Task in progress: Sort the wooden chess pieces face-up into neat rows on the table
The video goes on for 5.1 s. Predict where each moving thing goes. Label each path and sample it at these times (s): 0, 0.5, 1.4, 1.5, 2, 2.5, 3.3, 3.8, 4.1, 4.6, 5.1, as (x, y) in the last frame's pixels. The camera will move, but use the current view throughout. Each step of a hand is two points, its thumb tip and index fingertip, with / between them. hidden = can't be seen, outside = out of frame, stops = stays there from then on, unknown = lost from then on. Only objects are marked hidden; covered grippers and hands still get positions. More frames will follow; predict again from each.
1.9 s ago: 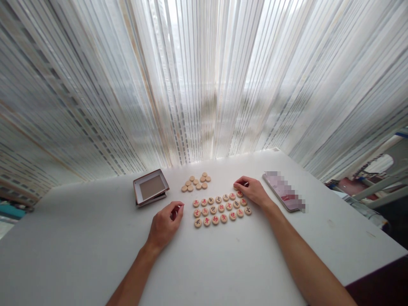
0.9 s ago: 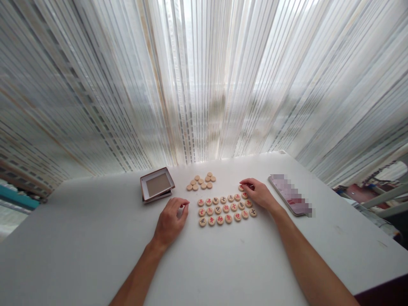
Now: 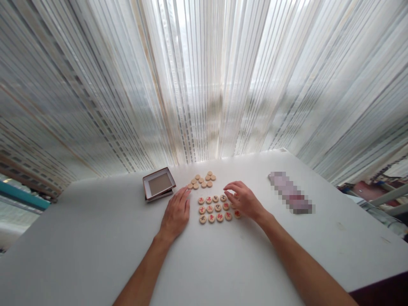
round wooden chess piece, black character: (190, 185) (189, 186) (198, 199) (200, 200) (207, 211) stops
left hand: (188, 201)/(193, 190) (194, 196)/(194, 185) (191, 206)/(194, 200) (191, 206)/(195, 200) (205, 217)/(209, 213) (208, 216)/(207, 213) (207, 217)/(209, 213) (206, 217)/(210, 213) (205, 216)/(209, 211) (204, 217)/(208, 209) (205, 217)/(210, 212)
right hand: (228, 193)/(224, 191) (223, 200)/(219, 199) (216, 208)/(212, 209) (216, 208)/(212, 208) (213, 214)/(208, 210) stops

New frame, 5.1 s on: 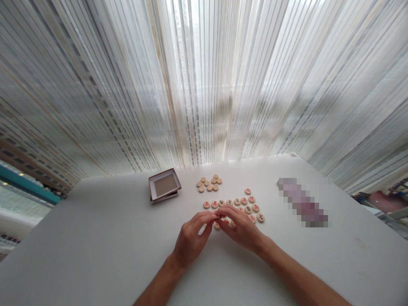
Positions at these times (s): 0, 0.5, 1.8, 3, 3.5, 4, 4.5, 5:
round wooden chess piece, black character: (215, 217) (214, 219) (214, 221) (217, 221) (221, 204) (245, 187) (241, 192) (241, 192)
left hand: (211, 224)/(217, 218) (214, 223)/(213, 221) (215, 221)/(211, 218) (215, 220)/(214, 217) (209, 215)/(209, 214) (195, 206)/(195, 205) stops
right hand: (219, 220)/(215, 217) (217, 224)/(214, 221) (218, 227)/(209, 217) (219, 226)/(213, 216) (228, 210)/(222, 206) (246, 187)/(244, 185) (241, 190)/(240, 189) (240, 189)/(239, 189)

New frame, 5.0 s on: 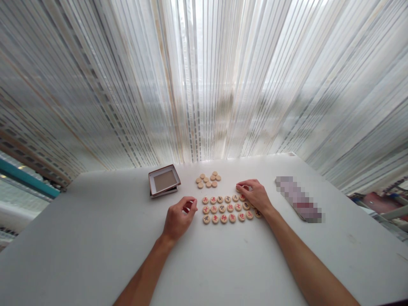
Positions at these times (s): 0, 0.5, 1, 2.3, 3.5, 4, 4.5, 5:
round wooden chess piece, engraved character: (214, 184) (214, 184) (214, 184) (212, 199) (210, 214) stops
left hand: (196, 202)/(196, 202) (196, 203)/(196, 202) (197, 204)/(197, 203) (201, 207)/(202, 206) (210, 218)/(212, 213) (211, 220)/(213, 211) (210, 220)/(213, 212) (213, 222)/(214, 216)
right hand: (239, 186)/(238, 186) (240, 186)/(238, 186) (241, 184)/(239, 184) (214, 202)/(210, 200) (219, 218)/(209, 212) (219, 216)/(212, 214) (218, 217)/(215, 214) (216, 217)/(217, 217)

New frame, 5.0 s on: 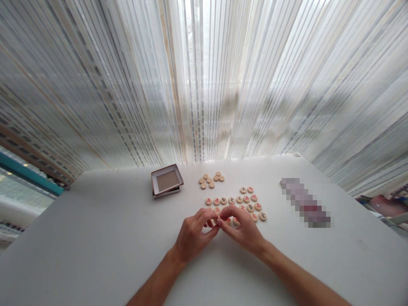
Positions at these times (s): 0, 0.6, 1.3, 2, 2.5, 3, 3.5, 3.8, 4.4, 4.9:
left hand: (217, 225)/(219, 219) (216, 224)/(218, 214) (216, 223)/(219, 215) (218, 222)/(218, 213) (218, 219)/(216, 217) (220, 221)/(216, 218) (216, 216)/(217, 216) (218, 219)/(217, 216) stops

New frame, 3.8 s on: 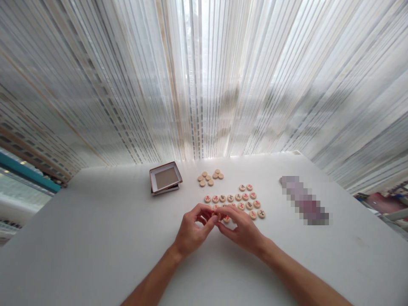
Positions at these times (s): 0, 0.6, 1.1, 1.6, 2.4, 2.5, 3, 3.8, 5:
round wooden chess piece, engraved character: (217, 216) (216, 216) (216, 216) (217, 213) (241, 186) (239, 186) (234, 188) (235, 188) hidden
left hand: (216, 217)/(216, 213) (217, 217)/(216, 214) (216, 217)/(216, 214) (215, 216)/(216, 213) (210, 214)/(213, 213) (210, 215)/(213, 213) (207, 214)/(210, 212) (206, 212)/(209, 210) (198, 204)/(201, 202)
right hand: (220, 222)/(215, 214) (220, 223)/(214, 214) (220, 223)/(215, 214) (222, 218)/(217, 215) (243, 186)/(241, 182) (241, 186)/(240, 182) (234, 185)/(232, 184) (237, 184)/(235, 183) (214, 187)/(211, 184)

